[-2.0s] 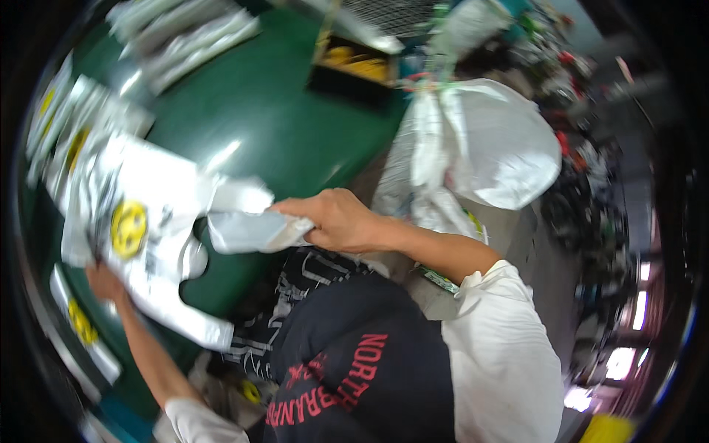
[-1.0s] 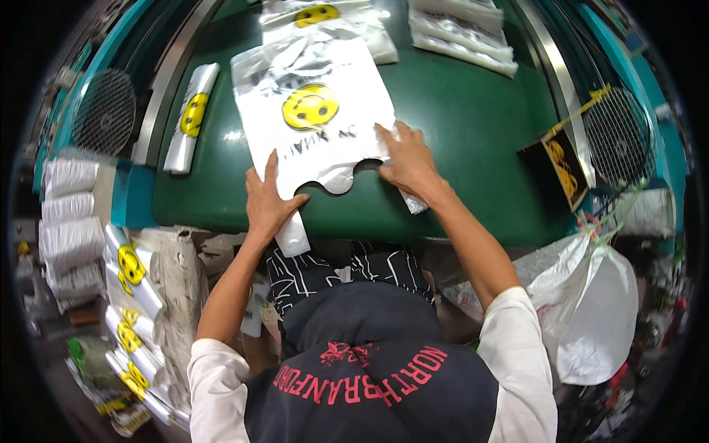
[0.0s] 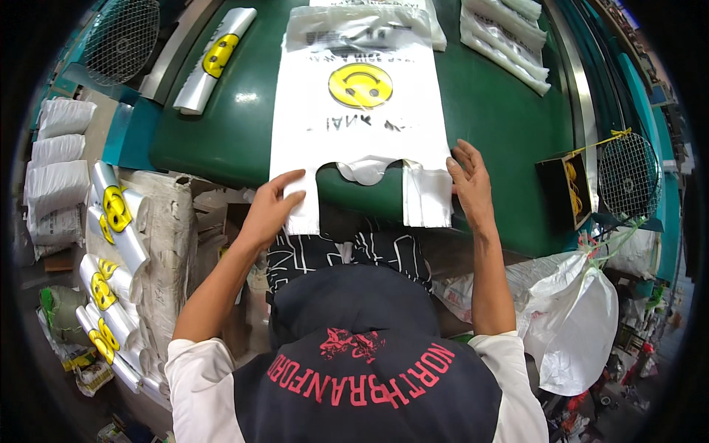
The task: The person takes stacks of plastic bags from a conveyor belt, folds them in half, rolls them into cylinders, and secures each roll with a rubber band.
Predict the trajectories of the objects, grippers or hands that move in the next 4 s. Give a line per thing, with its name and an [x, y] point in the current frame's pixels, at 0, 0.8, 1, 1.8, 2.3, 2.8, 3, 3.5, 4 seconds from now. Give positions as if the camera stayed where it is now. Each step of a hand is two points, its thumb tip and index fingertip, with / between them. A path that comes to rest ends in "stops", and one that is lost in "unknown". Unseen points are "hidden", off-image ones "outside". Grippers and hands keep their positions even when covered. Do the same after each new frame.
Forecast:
stack of smiley plastic bags: [360, 100] [361, 106] [360, 91] [371, 142] [366, 151] [354, 130] [357, 126] [387, 127] [482, 167]
left hand: [306, 195]/[307, 176] [352, 175]/[364, 139] [357, 111]/[347, 100] [366, 164]/[372, 138] [324, 177]/[333, 148] [361, 122]/[355, 89] [367, 125]/[343, 104] [408, 122]/[401, 127] [439, 178]/[447, 172]
right hand: [444, 166]/[459, 144] [414, 156]/[407, 136] [409, 111]/[422, 121] [454, 142]/[452, 143] [402, 187]/[394, 146] [494, 116]/[500, 115] [575, 183]/[578, 184] [577, 174]/[577, 173] [550, 145]/[511, 117]

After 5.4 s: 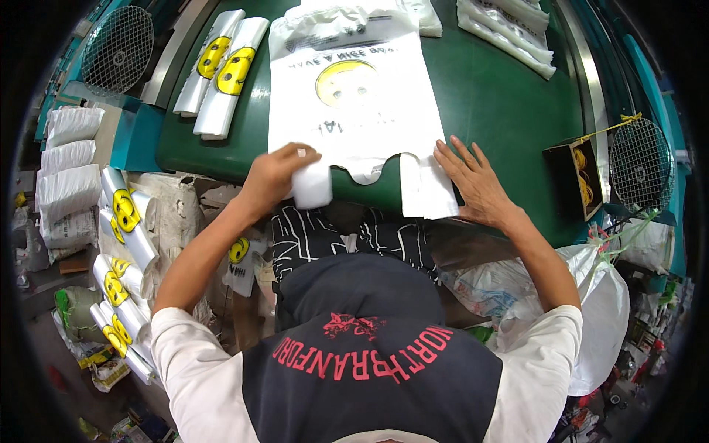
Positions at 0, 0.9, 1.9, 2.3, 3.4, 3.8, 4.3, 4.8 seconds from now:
stack of smiley plastic bags: [350, 94] [348, 73] [364, 131] [355, 117] [431, 145] [479, 134] [327, 144] [202, 88]
left hand: [299, 169]/[315, 156] [359, 115]/[367, 87] [362, 165]/[364, 109] [321, 113]/[312, 99] [435, 142]/[429, 149] [470, 144]/[477, 144] [320, 140]/[314, 128] [238, 124]/[245, 79]
right hand: [454, 195]/[438, 151] [395, 93]/[419, 107] [424, 133]/[411, 110] [392, 96]/[412, 100] [590, 181]/[591, 181] [509, 151]/[506, 128] [492, 137]/[442, 107] [445, 224]/[426, 167]

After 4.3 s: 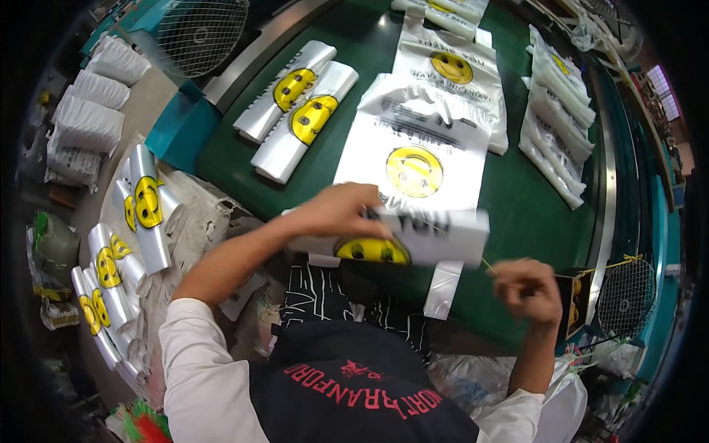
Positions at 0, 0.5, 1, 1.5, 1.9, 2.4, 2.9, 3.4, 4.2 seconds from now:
stack of smiley plastic bags: [388, 236] [276, 118] stops
stack of smiley plastic bags: [413, 171] [413, 171] [415, 180] [415, 177] [419, 159] [422, 216] [412, 235] [418, 217] [469, 262]
left hand: [384, 231]/[377, 214] [299, 171]/[325, 133] [332, 220]/[354, 216] [381, 250]/[403, 218] [417, 198]/[422, 174] [413, 265]/[432, 229] [402, 268]/[425, 224] [404, 214]/[411, 190] [454, 256]/[437, 253]
right hand: [530, 289]/[503, 255] [451, 320]/[452, 270] [461, 267]/[451, 257] [415, 226]/[428, 215] [442, 192]/[452, 203] [481, 189]/[481, 186] [435, 273]/[449, 236] [463, 211]/[468, 217] [585, 300]/[586, 297]

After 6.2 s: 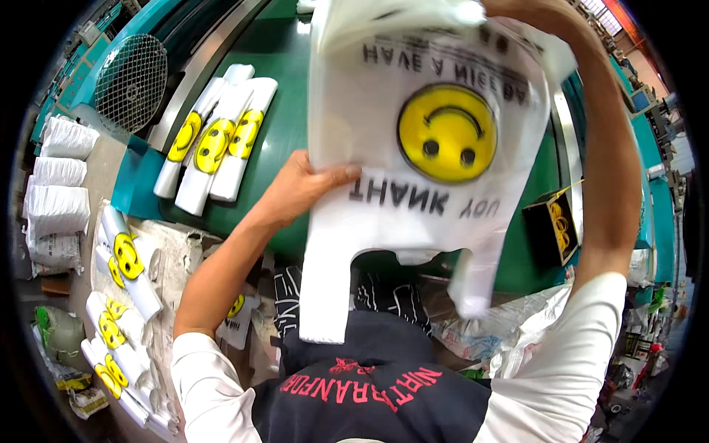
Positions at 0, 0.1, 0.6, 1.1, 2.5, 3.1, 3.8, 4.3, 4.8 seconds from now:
stack of smiley plastic bags: [432, 144] [401, 134] [362, 143] [363, 149] [399, 187] [383, 210] [371, 197] [392, 209] [477, 246]
left hand: [356, 170]/[360, 162] [333, 162]/[333, 163] [314, 214]/[310, 172] [308, 229]/[305, 209] [381, 238]/[402, 203] [378, 231]/[385, 185] [371, 190]/[361, 167] [399, 191]/[400, 210] [452, 240]/[458, 253]
right hand: [487, 9]/outside [434, 12]/outside [364, 221]/[365, 200] [431, 189]/[438, 173] [440, 166]/[449, 177] [425, 223]/[424, 192] [549, 192]/[549, 189] [561, 216]/[562, 214] [512, 218]/[495, 191]

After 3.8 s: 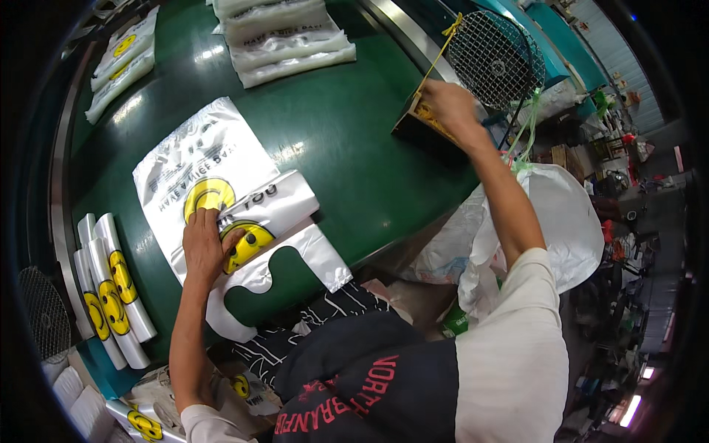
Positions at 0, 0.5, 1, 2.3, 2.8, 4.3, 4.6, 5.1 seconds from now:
stack of smiley plastic bags: [253, 227] [265, 233] [347, 238] [152, 288] stops
stack of smiley plastic bags: [205, 186] [205, 186] [205, 186] [212, 210] [205, 194] [259, 239] [261, 232] [262, 227]
left hand: [240, 230]/[217, 217] [239, 237]/[263, 242] [296, 272]/[324, 267] [242, 275]/[228, 236] [223, 220]/[208, 198] [246, 245]/[230, 223] [256, 240]/[233, 231] [246, 249]/[261, 244]
right hand: [423, 94]/[423, 90] [455, 108]/[455, 105] [366, 182]/[335, 158] [258, 238]/[269, 217] [259, 193]/[278, 184] [281, 197]/[296, 190] [445, 123]/[449, 121] [455, 109]/[454, 106]

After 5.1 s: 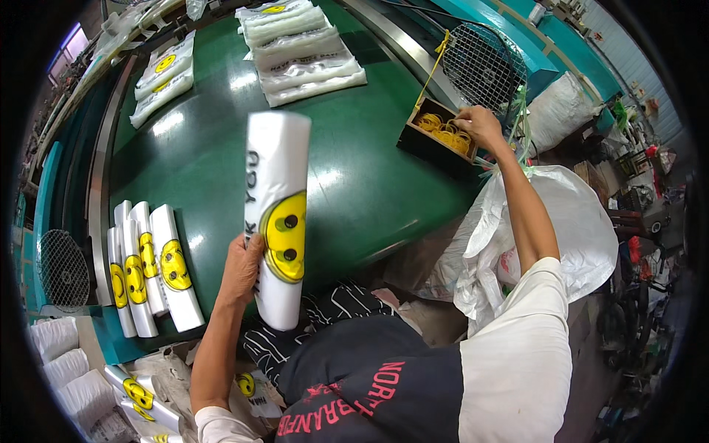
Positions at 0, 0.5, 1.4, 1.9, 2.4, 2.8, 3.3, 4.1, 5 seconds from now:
stack of smiley plastic bags: [277, 221] [290, 229] [146, 270] stops
stack of smiley plastic bags: [312, 82] [312, 82] [284, 96] [308, 154] [242, 185] [244, 180] [247, 172] [253, 177] [258, 160]
left hand: [258, 231]/[274, 234] [279, 262]/[284, 264] [204, 231]/[192, 195] [249, 237]/[244, 216] [218, 241]/[218, 246] [213, 268]/[205, 263] [219, 231]/[215, 203] [274, 218]/[264, 198] [276, 192]/[271, 167]
right hand: [456, 122]/[456, 120] [328, 161]/[302, 178] [294, 131]/[291, 132] [381, 98]/[358, 71] [295, 182]/[279, 160] [324, 208]/[329, 188] [319, 199]/[310, 159] [288, 194]/[286, 200] [294, 156]/[313, 160]

